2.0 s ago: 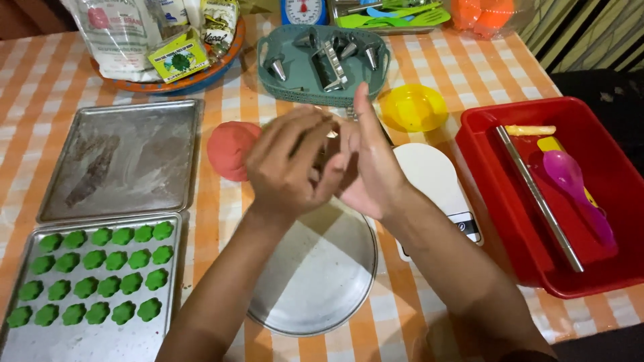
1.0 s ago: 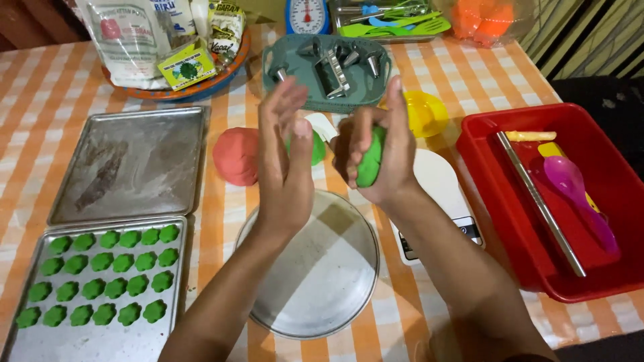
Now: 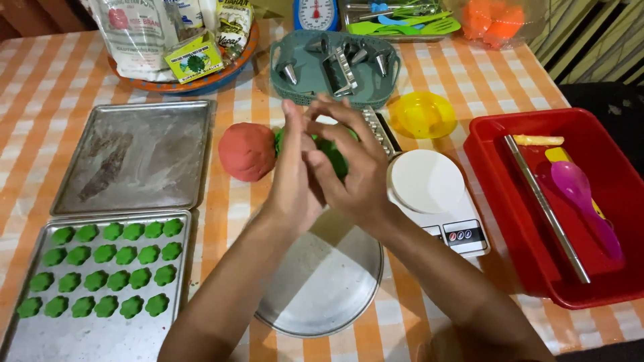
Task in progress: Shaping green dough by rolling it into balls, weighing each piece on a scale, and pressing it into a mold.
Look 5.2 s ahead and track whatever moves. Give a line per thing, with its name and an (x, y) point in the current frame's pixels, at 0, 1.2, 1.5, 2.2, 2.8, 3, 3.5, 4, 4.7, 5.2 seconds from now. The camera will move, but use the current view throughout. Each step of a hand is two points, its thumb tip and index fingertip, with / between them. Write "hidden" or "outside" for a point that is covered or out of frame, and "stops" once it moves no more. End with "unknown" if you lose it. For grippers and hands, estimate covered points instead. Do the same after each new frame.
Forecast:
small piece of green dough: (332, 156) (303, 157) (355, 149) (306, 151) (340, 157) (373, 156) (330, 149) (298, 160) (379, 155) (302, 158)
left hand: (287, 98)/(339, 96) (281, 94)/(318, 114) (291, 107)/(306, 91) (330, 136)/(323, 142) (291, 101)/(342, 100) (302, 107)/(295, 83) (375, 174)/(359, 126) (273, 101)/(315, 116) (340, 134)/(336, 91) (322, 132)/(319, 146)
right hand: (309, 151)/(304, 130) (314, 158)/(309, 122) (340, 123)/(328, 137) (360, 105)/(317, 109) (320, 149)/(311, 137) (366, 118)/(347, 156) (375, 93)/(306, 129) (313, 152)/(303, 115) (404, 84)/(381, 137) (356, 102)/(316, 116)

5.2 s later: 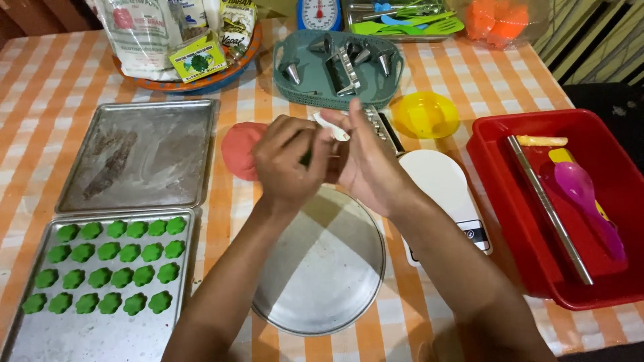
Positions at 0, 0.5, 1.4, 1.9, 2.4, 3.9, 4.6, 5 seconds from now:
small piece of green dough: (306, 157) (349, 143) (335, 148) (326, 150) (368, 160) (386, 142) (295, 143) (348, 159)
left hand: (326, 131)/(323, 145) (300, 113)/(335, 93) (351, 138)/(345, 120) (291, 111)/(325, 97) (309, 117)/(306, 82) (366, 142)/(339, 94) (289, 106)/(308, 152) (309, 110)/(353, 103)
right hand: (360, 101)/(320, 116) (331, 130)/(331, 99) (370, 98)/(322, 104) (308, 165)/(313, 112) (406, 102)/(353, 159) (397, 79)/(388, 128) (315, 131)/(303, 146) (322, 144)/(316, 137)

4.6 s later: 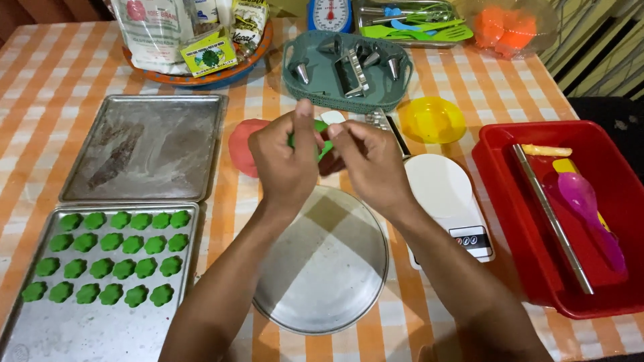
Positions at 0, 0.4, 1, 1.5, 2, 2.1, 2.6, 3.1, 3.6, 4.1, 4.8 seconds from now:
small piece of green dough: (308, 141) (361, 159) (334, 157) (314, 156) (380, 143) (389, 156) (353, 151) (313, 145) (376, 144) (351, 142) (330, 142)
left hand: (304, 103)/(320, 151) (326, 107)/(366, 103) (397, 163)/(384, 115) (302, 103)/(322, 156) (336, 105)/(327, 90) (352, 124)/(332, 86) (365, 140)/(352, 122) (310, 102)/(323, 165) (330, 110)/(317, 96) (391, 163)/(379, 129) (298, 104)/(324, 99)
right hand: (328, 129)/(314, 144) (336, 142)/(329, 135) (399, 98)/(339, 108) (333, 130)/(329, 116) (385, 103)/(367, 104) (418, 93)/(382, 142) (395, 97)/(336, 103) (345, 130)/(325, 129) (356, 121)/(353, 109) (401, 111)/(336, 104) (324, 146)/(324, 110)

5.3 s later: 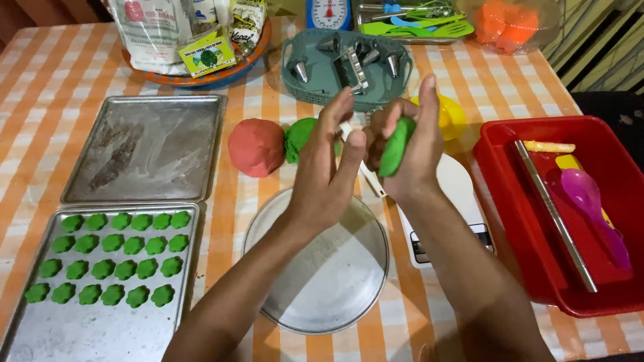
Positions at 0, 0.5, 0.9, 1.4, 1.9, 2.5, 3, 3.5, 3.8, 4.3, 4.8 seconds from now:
small piece of green dough: (396, 146) (313, 151) (353, 163) (328, 164) (327, 171) (323, 155) (333, 149) (326, 153) (325, 143) (323, 153) (331, 219)
left hand: (359, 133)/(347, 87) (324, 118)/(339, 137) (349, 109)/(354, 86) (297, 130)/(322, 75) (307, 127)/(321, 76) (344, 112)/(346, 146) (308, 96)/(346, 95) (347, 155)/(346, 117) (356, 139)/(344, 118) (341, 157)/(337, 149) (338, 237)/(331, 201)
right hand: (440, 78)/(390, 129) (353, 100)/(304, 119) (381, 133)/(341, 90) (350, 185)/(335, 96) (376, 140)/(371, 63) (361, 113)/(336, 93) (321, 188)/(320, 109) (322, 197)/(310, 125) (363, 164)/(356, 116) (379, 143)/(377, 115) (348, 175)/(338, 152)

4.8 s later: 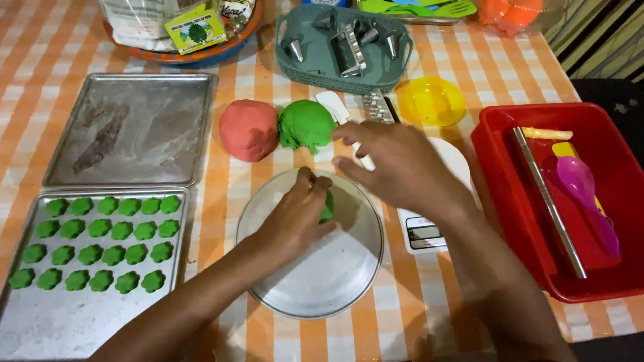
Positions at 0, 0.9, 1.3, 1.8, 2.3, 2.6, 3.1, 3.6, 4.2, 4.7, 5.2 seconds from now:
small piece of green dough: (325, 206) (306, 211) (311, 211) (310, 216) (313, 213) (314, 212) (305, 219) (315, 209) (315, 211) (315, 213) (301, 223)
left hand: (332, 224)/(326, 187) (376, 337)/(358, 279) (370, 294)/(351, 270) (280, 231)/(281, 208) (275, 228)/(281, 208) (272, 226)/(278, 202) (276, 218)/(280, 202) (276, 209)/(281, 196) stops
right hand: (344, 160)/(334, 137) (309, 243)/(298, 200) (318, 237)/(305, 203) (317, 237)/(306, 219) (317, 244)/(299, 226) (318, 251)/(311, 198) (312, 268)/(299, 225) (319, 224)/(310, 201) (311, 272)/(302, 225) (316, 251)/(311, 197) (304, 264)/(290, 225)

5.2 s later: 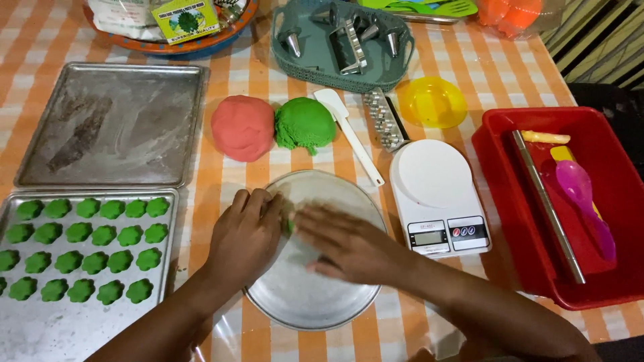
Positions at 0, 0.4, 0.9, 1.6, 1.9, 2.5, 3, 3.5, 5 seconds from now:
small piece of green dough: (300, 228) (310, 214) (299, 231) (312, 237) (318, 220) (315, 227) (313, 233) (308, 217) hidden
right hand: (304, 271)/(289, 231) (315, 235)/(305, 198) (300, 271)/(285, 231) (318, 259)/(292, 236) (317, 253)/(312, 193) (314, 304)/(282, 243) (321, 271)/(297, 225) (315, 251)/(307, 209) (302, 303)/(285, 244)

